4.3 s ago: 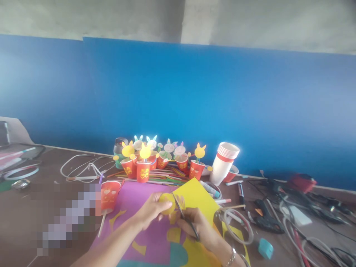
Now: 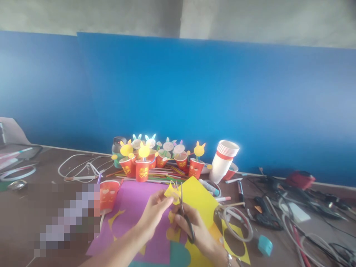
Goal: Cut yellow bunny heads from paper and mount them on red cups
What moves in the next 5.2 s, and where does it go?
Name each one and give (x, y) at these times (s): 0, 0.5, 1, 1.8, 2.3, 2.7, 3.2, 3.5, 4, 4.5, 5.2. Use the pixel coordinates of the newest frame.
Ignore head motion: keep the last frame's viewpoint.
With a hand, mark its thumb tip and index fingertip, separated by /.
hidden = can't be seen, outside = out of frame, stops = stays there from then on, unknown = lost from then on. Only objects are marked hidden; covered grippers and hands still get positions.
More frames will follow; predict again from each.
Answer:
left hand: (175, 198)/(177, 198) (176, 198)/(178, 199) (175, 198)/(178, 199) (174, 196)/(176, 197) (173, 196)/(174, 198) (173, 196)/(172, 199) (172, 194)/(171, 199) (172, 195)/(170, 200) (171, 194)/(165, 200) stops
right hand: (175, 215)/(174, 219) (176, 215)/(175, 220) (177, 212)/(177, 222) (176, 212)/(177, 223) stops

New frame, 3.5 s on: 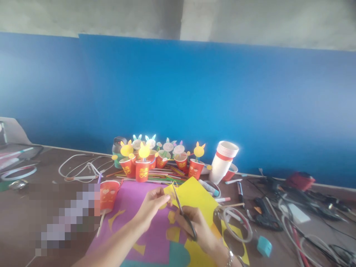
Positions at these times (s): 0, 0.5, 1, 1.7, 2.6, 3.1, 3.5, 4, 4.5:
small yellow paper scrap: (170, 192) (169, 192) (168, 192) (168, 191) (165, 190) (163, 184) (167, 191) stops
left hand: (171, 195)/(170, 200) (171, 194)/(165, 200) (170, 194)/(165, 200) (168, 193)/(165, 201) (166, 188)/(161, 197) (164, 187)/(163, 194) (170, 194)/(172, 195) (173, 197)/(176, 199) (173, 197)/(175, 198)

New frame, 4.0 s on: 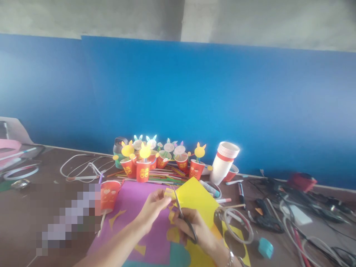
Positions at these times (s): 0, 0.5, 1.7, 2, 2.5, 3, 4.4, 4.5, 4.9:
left hand: (174, 197)/(176, 199) (174, 198)/(176, 199) (172, 196)/(169, 202) (172, 197)/(169, 202) (173, 198)/(171, 203) stops

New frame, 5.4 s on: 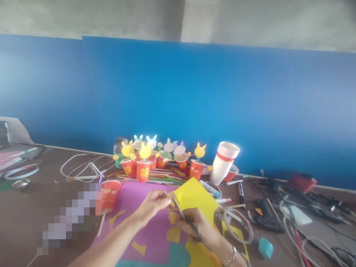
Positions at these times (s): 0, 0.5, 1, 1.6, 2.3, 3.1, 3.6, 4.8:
black-handled scissors: (182, 215) (183, 216) (182, 217) (182, 218) (188, 207) (187, 208) (186, 212) (181, 215)
small yellow paper scrap: (171, 198) (171, 199) (171, 201) (171, 204) (173, 201) (177, 206) (176, 210) (175, 202)
left hand: (173, 200)/(171, 205) (172, 199)/(171, 205) (172, 199)/(168, 206) (173, 204)/(172, 209) (170, 197)/(167, 202) (167, 209)/(172, 205) (173, 209)/(175, 212) (174, 199)/(171, 206)
right hand: (175, 224)/(180, 229) (176, 226)/(179, 230) (176, 226)/(181, 231) (177, 227)/(179, 231) (180, 209)/(180, 212) (179, 213)/(183, 220) (180, 216)/(182, 219) (169, 221)/(172, 220)

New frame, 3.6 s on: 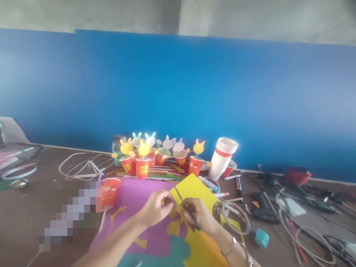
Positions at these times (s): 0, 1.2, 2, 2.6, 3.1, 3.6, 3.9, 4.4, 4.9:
small yellow paper scrap: (176, 205) (174, 198) (175, 196) (175, 194) (175, 194) stops
left hand: (172, 204)/(174, 207) (174, 195)/(171, 201) (175, 195)/(171, 202) (175, 194)/(171, 200) stops
right hand: (179, 211)/(181, 214) (169, 216)/(172, 214) (170, 215)/(175, 216) (173, 210)/(176, 217) (174, 209)/(177, 218) (173, 211)/(178, 218) (171, 211)/(178, 218) (172, 209)/(180, 219) (170, 212)/(180, 220)

